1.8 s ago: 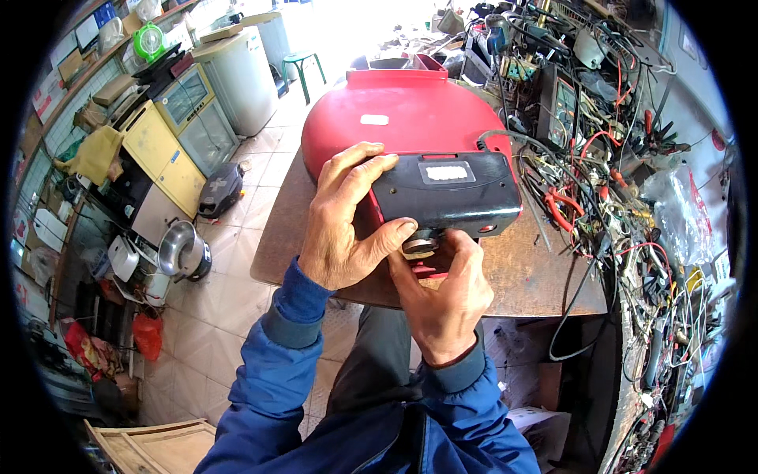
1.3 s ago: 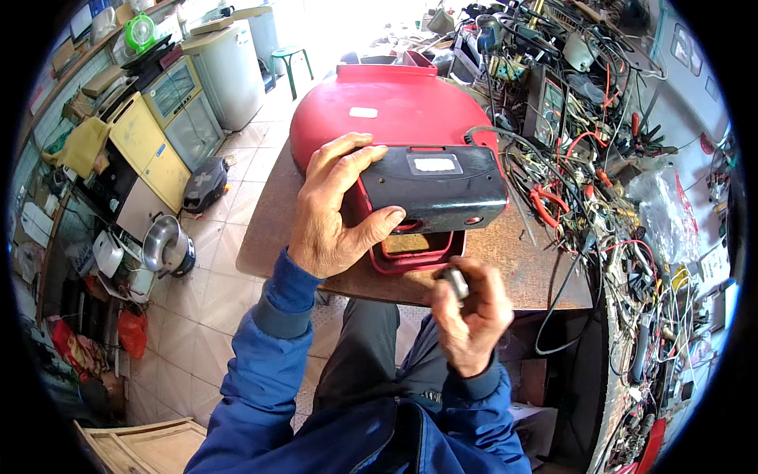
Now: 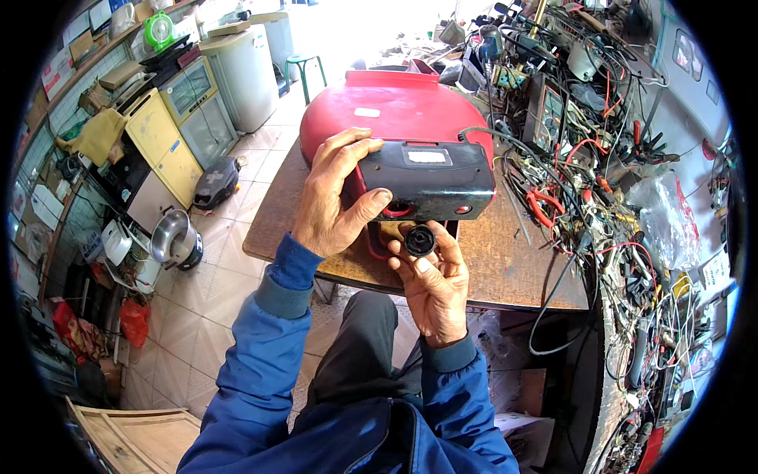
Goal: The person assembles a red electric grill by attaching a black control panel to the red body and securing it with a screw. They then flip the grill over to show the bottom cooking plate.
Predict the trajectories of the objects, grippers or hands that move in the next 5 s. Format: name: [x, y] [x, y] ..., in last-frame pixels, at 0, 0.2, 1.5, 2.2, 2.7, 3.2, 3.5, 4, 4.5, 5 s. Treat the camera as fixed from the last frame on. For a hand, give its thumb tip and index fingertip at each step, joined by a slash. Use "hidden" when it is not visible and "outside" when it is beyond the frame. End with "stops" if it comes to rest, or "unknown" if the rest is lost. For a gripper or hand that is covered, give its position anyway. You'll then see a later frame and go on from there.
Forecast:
round black and silver control knob: [419, 241] [418, 240] [410, 235] [404, 226] stops
left hand: [392, 197]/[375, 143] [391, 195]/[374, 143] [374, 184]/[374, 141] [379, 186]/[377, 143] unknown
right hand: [419, 262]/[427, 220] [419, 260]/[426, 220] [391, 251]/[427, 224] [380, 239]/[419, 221] [382, 234]/[418, 218] stops

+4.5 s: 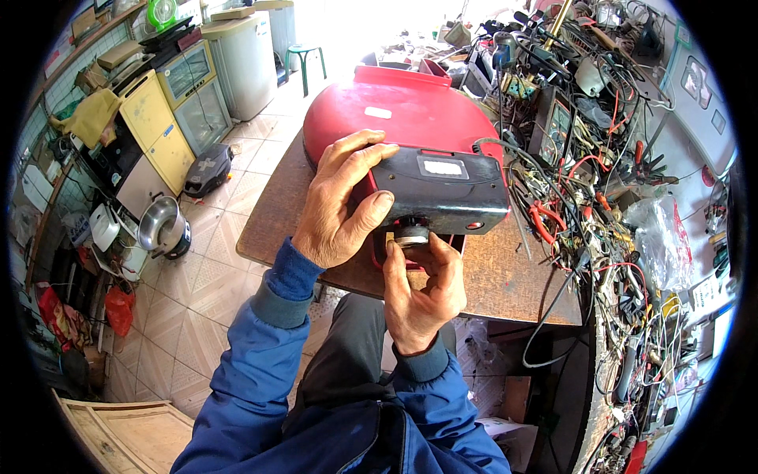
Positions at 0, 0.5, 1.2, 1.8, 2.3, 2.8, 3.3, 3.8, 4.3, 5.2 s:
round black and silver control knob: [412, 235] [412, 232] [412, 230] [414, 226] [412, 227] [411, 233] [409, 238] [411, 245] [432, 244] [429, 246]
left hand: [395, 197]/[391, 149] [394, 197]/[391, 149] [393, 198]/[390, 151] [401, 235]/[394, 147] [400, 237]/[394, 148] [388, 193]/[388, 147] [390, 198]/[391, 148] [386, 215]/[389, 150] [399, 217]/[380, 154] [391, 213]/[385, 155]
right hand: [388, 247]/[427, 235] [389, 243]/[428, 231] [388, 242]/[428, 228] [395, 240]/[436, 224] [391, 240]/[433, 224] [389, 244]/[432, 229] [384, 250]/[429, 235] [389, 255]/[432, 238] [409, 256]/[445, 240] [407, 255]/[442, 238]

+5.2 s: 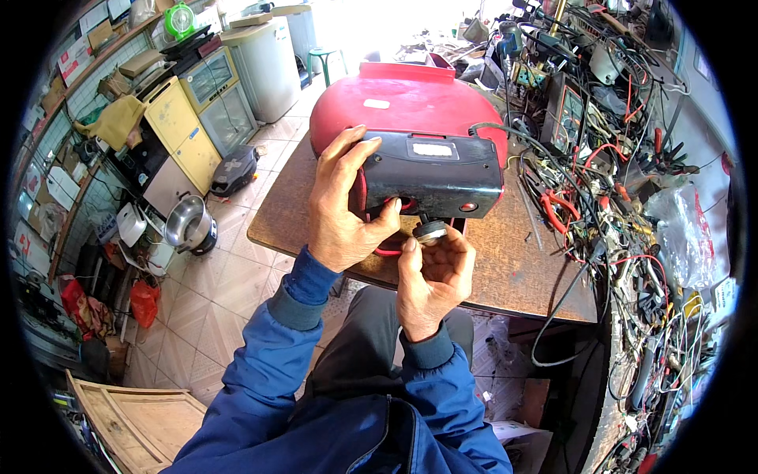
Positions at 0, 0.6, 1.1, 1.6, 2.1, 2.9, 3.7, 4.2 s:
round black and silver control knob: [429, 231] [414, 224] [411, 220] [409, 217] [407, 214] [406, 212] [399, 213] [394, 216]
left hand: [389, 198]/[376, 140] [378, 212]/[378, 143] [373, 215]/[380, 149] [371, 215]/[379, 150] [385, 226]/[379, 153] [394, 218]/[391, 132] [387, 216]/[389, 130] [380, 219]/[391, 131]
right hand: [406, 240]/[443, 224] [398, 237]/[432, 216] [394, 231]/[428, 213] [394, 229]/[424, 213] [392, 232]/[424, 210] [392, 229]/[429, 207] [385, 228]/[423, 209] [381, 236]/[415, 214]

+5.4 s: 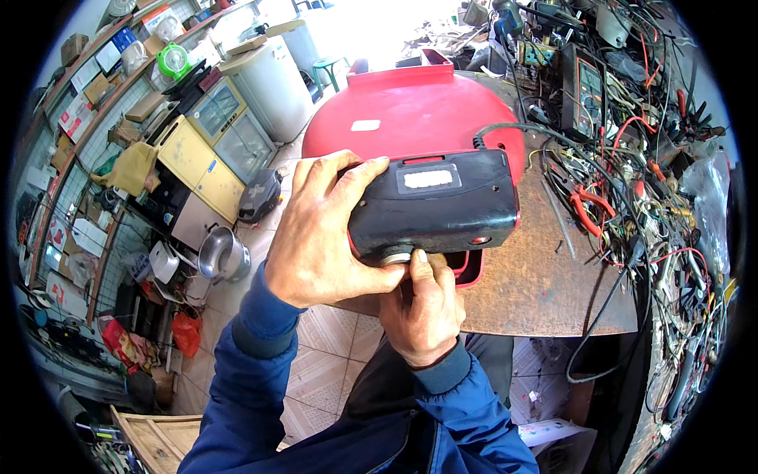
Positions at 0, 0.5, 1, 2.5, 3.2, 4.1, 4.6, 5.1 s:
left hand: [379, 258]/[380, 160] [387, 259]/[378, 162] [388, 260]/[378, 163] [392, 257]/[376, 161] [387, 259]/[376, 159] [387, 249]/[379, 161] [387, 263]/[377, 158] [363, 250]/[378, 163]
right hand: [398, 262]/[417, 242] [398, 263]/[421, 244] [396, 264]/[417, 248] [398, 257]/[424, 245] [402, 263]/[424, 248] [403, 262]/[420, 238] [405, 277]/[429, 259] [400, 257]/[420, 240]

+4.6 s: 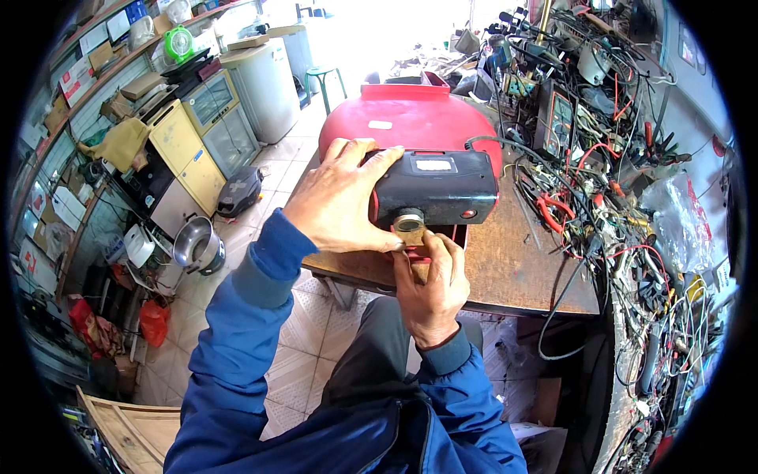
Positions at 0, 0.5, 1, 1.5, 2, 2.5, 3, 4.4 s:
left hand: [391, 234]/[392, 149] [371, 223]/[393, 153] [372, 224]/[392, 152] [369, 225]/[393, 152] [355, 221]/[383, 148] [367, 223]/[387, 150] [373, 223]/[388, 151] [376, 222]/[390, 152]
right hand: [404, 248]/[429, 228] [402, 231]/[424, 211] [387, 230]/[429, 215] [381, 233]/[419, 231] [383, 237]/[412, 231] [380, 225]/[415, 216] [389, 228]/[427, 211] [398, 233]/[419, 212]

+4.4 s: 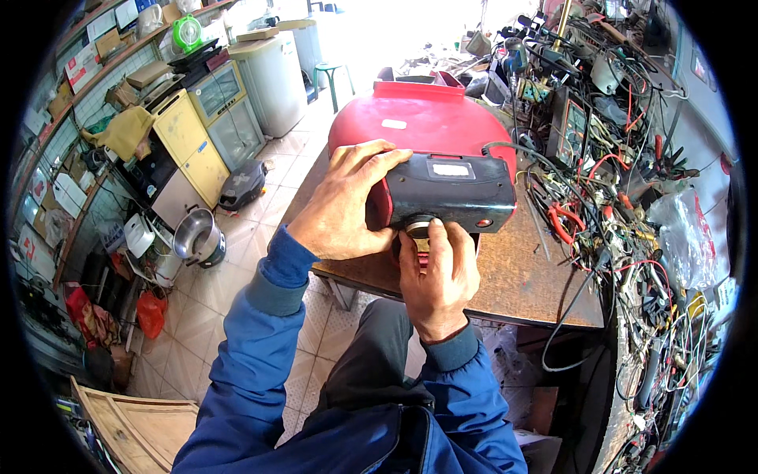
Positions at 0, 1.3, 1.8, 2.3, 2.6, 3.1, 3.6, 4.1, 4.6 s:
right hand: [409, 238]/[432, 217] [409, 252]/[438, 235] [403, 245]/[435, 226] [410, 235]/[435, 217] [403, 235]/[438, 220] [403, 234]/[437, 219] [403, 230]/[439, 217] [400, 232]/[435, 226] [398, 230]/[435, 227]

